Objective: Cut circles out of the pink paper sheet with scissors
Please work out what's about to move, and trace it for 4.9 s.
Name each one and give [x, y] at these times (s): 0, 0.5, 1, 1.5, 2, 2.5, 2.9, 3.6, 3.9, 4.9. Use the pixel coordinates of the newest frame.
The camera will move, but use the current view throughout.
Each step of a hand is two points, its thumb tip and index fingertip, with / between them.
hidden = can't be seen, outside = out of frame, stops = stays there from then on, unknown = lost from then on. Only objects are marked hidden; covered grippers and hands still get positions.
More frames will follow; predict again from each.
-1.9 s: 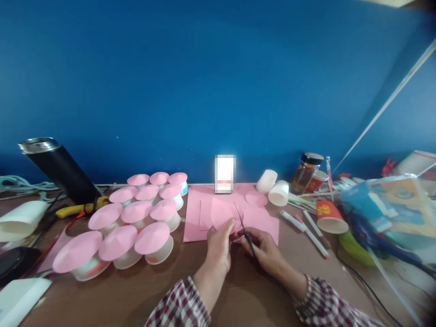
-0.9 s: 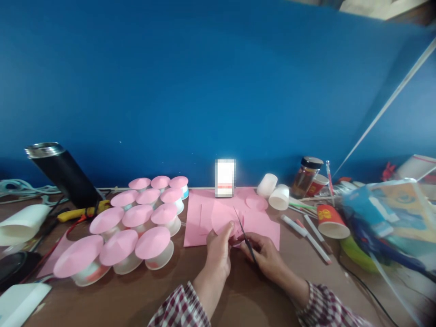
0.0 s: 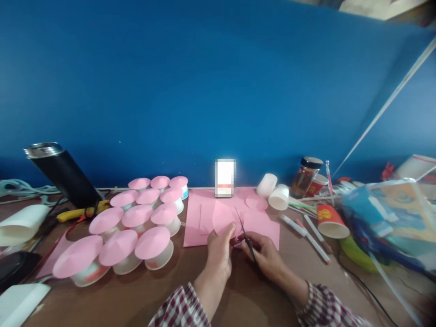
left hand: [234, 222]/[226, 227] [234, 222]/[227, 228] [234, 221]/[227, 228] [235, 222]/[228, 228] [234, 222]/[227, 228] [234, 221]/[228, 228] [234, 221]/[227, 228] [233, 220]/[228, 226] [234, 221]/[228, 227] [240, 228]/[236, 227]

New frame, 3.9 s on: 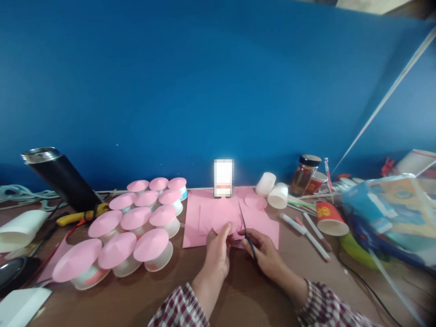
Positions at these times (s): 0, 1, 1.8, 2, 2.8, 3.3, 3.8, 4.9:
left hand: [232, 221]/[227, 227] [239, 228]/[235, 227] [238, 227]/[236, 229] [238, 227]/[236, 228] [237, 228]/[235, 230] [234, 223]/[229, 229] stops

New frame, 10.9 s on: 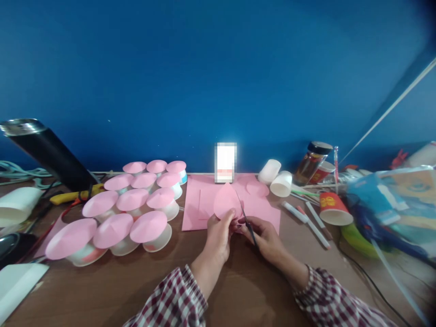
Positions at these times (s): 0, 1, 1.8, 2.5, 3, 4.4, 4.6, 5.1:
left hand: [238, 209]/[235, 214] [233, 206]/[228, 214] stops

